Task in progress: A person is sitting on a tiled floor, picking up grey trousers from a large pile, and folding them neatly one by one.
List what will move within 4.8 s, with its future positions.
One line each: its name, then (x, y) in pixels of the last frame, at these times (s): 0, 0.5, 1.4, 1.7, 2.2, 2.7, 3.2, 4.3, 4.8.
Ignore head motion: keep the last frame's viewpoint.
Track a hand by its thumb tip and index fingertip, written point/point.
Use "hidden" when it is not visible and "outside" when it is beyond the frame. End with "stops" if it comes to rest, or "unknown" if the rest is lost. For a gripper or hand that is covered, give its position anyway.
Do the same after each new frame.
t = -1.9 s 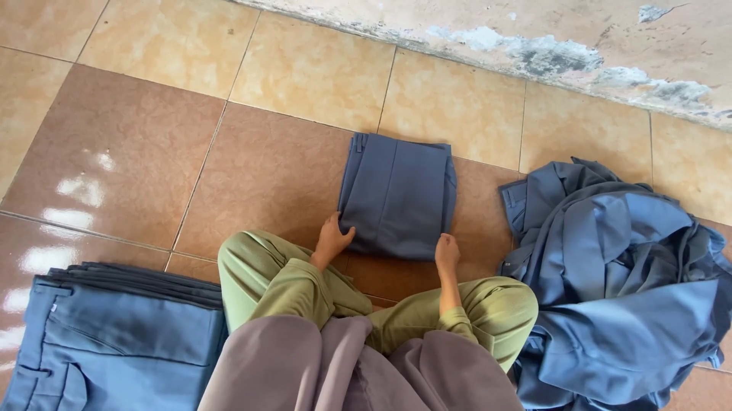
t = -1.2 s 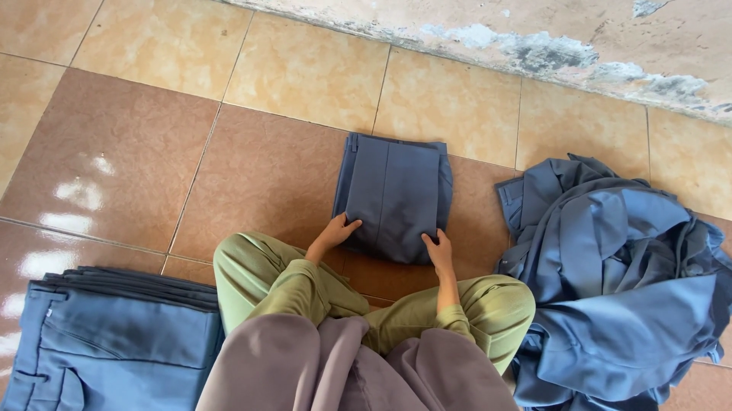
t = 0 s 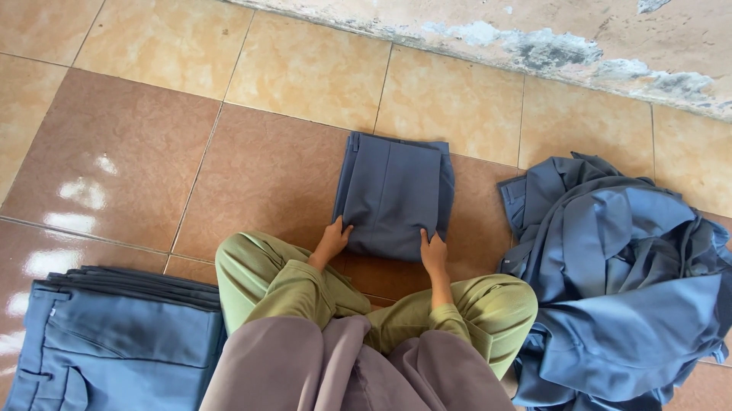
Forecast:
grey-blue trousers: (395, 196) (394, 198) (436, 171) (394, 189) (394, 191) (390, 194) (388, 194) (388, 196) (388, 201)
left hand: (351, 223)/(346, 223) (349, 228)/(342, 205) (415, 249)/(410, 215) (399, 234)/(393, 215) (347, 219)/(336, 213) (338, 218)/(331, 214) (336, 214)/(326, 209) (357, 224)/(346, 219) (350, 232)/(341, 233)
right hand: (424, 228)/(428, 229) (431, 232)/(452, 234) (374, 200)/(382, 180) (340, 245)/(349, 230) (439, 231)/(454, 218) (425, 241)/(441, 232) (432, 234)/(440, 230) (416, 238)/(423, 235) (410, 237)/(430, 242)

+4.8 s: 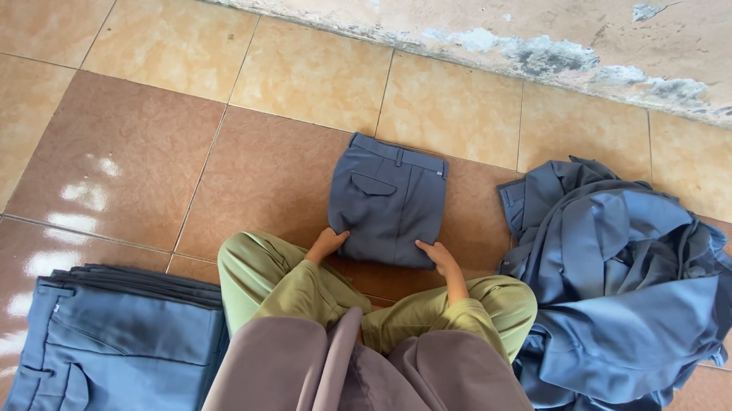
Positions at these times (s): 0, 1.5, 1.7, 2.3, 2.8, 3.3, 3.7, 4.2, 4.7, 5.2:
grey-blue trousers: (388, 202) (383, 204) (382, 203) (387, 214) (402, 212) (359, 210) (264, 236) (155, 303) outside (110, 369)
left hand: (350, 232)/(341, 234) (333, 199)/(322, 201) (336, 212)/(322, 205) (356, 204)/(343, 210) (351, 183)/(350, 188) (280, 196)/(295, 192) (164, 257)/(189, 239) (48, 373)/(79, 341) outside outside
right hand: (410, 237)/(429, 243) (429, 227)/(440, 223) (420, 229)/(434, 222) (414, 220)/(426, 225) (452, 216)/(457, 212) (425, 202)/(426, 190) (329, 202)/(327, 187) (206, 238)/(200, 224) (55, 301)/(55, 286) (184, 313)/(184, 309)

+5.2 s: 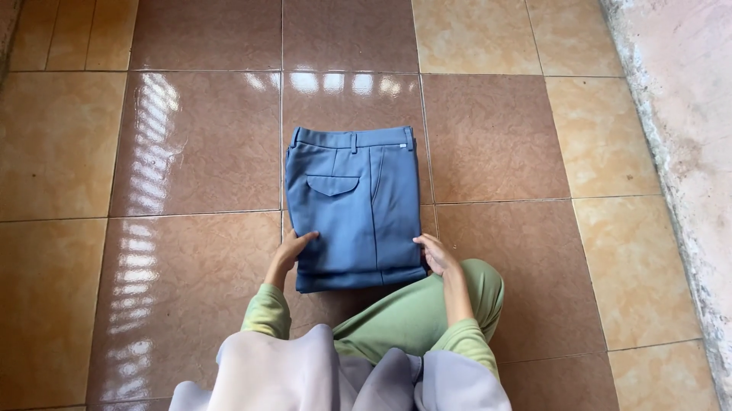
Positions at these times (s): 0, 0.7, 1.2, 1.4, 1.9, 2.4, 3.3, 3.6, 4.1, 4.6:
left hand: (323, 231)/(305, 227) (316, 208)/(299, 219) (308, 199)/(306, 206) (304, 203)/(291, 199) (291, 191)/(280, 187) (287, 190)/(283, 188) (358, 214)/(339, 192) (369, 213)/(348, 189) (446, 215)/(432, 180) (544, 280)/(543, 242)
right hand: (409, 240)/(411, 238) (411, 236)/(411, 239) (414, 214)/(416, 213) (413, 212)/(418, 211) (412, 208)/(409, 198) (420, 208)/(413, 198) (359, 223)/(373, 195) (373, 218)/(388, 191) (462, 226)/(490, 204) (579, 316)/(618, 311)

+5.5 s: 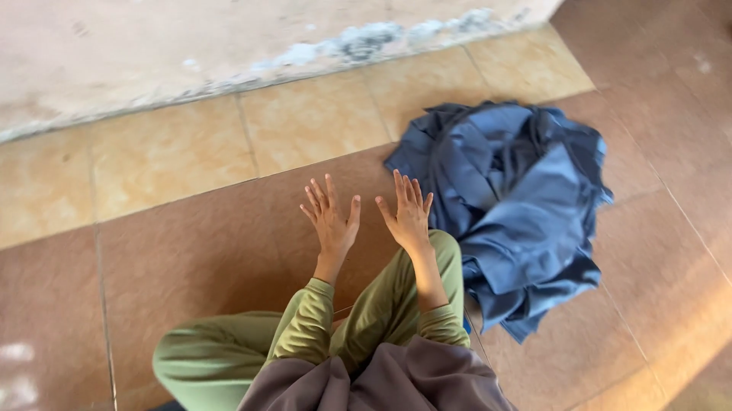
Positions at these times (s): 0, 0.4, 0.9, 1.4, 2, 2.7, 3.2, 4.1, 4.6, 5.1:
grey-blue trousers: (535, 217) (535, 217) (535, 217) (534, 191) (512, 204) (522, 200) (489, 219) (457, 202) (341, 183) (287, 221)
left hand: (359, 199)/(329, 176) (470, 214)/(448, 182) (497, 250)/(491, 220) (477, 209)/(468, 210) (447, 224)/(457, 209) (475, 256)/(478, 221) (466, 245)/(474, 216) (436, 217)/(432, 198) (303, 225)/(282, 201) (250, 275)/(225, 274)
right hand: (377, 199)/(396, 172) (477, 212)/(505, 193) (483, 252)/(522, 249) (505, 250)/(503, 259) (511, 249)/(506, 253) (514, 235)/(511, 229) (488, 248)/(491, 229) (488, 219)/(490, 201) (373, 188)/(368, 173) (350, 245)/(345, 225)

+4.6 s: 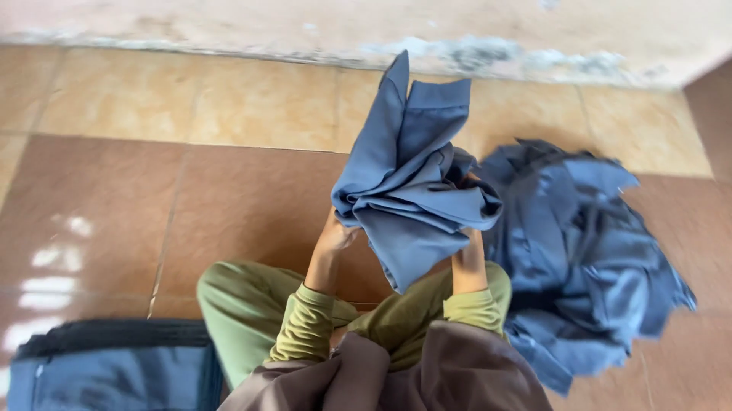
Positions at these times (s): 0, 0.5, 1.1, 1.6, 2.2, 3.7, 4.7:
grey-blue trousers: (412, 183) (339, 201) (335, 201) (347, 217) (351, 217) (350, 222) (334, 218)
left hand: (372, 210)/(360, 181) (298, 238)/(277, 228) (301, 193)/(268, 187) (331, 238)/(331, 238) (375, 253)/(333, 217) (261, 233)/(278, 210) (320, 185)/(328, 192)
right hand: (442, 197)/(444, 182) (396, 243)/(398, 223) (396, 231)/(396, 226) (397, 223)/(399, 213) (368, 219)/(369, 205) (438, 196)/(413, 190) (324, 222)/(322, 205)

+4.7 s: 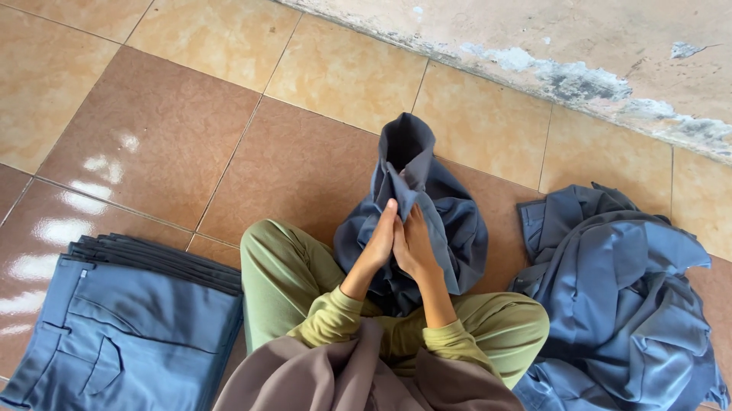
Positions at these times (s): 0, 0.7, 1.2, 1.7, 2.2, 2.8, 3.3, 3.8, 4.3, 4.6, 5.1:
grey-blue trousers: (413, 217) (406, 214) (387, 199) (386, 198) (445, 164) (404, 192) (397, 194) (396, 194) (398, 193) (385, 183) (361, 164)
left hand: (414, 180)/(406, 187) (357, 168)/(356, 168) (322, 144)/(326, 140) (317, 147)/(322, 136) (310, 157)/(307, 155) (365, 215)/(354, 192) (396, 252)/(398, 240) (378, 246)/(376, 237) (370, 208)/(368, 208) (378, 178)/(377, 183) (296, 102)/(293, 103)
right hand: (399, 217)/(399, 198) (390, 228)/(396, 208) (391, 261)/(400, 256) (411, 231)/(412, 240) (569, 200)/(581, 187) (430, 252)/(432, 250) (428, 251)/(431, 251) (425, 254)/(427, 255) (430, 247)/(430, 246) (430, 244)/(439, 234) (458, 241)/(473, 241)

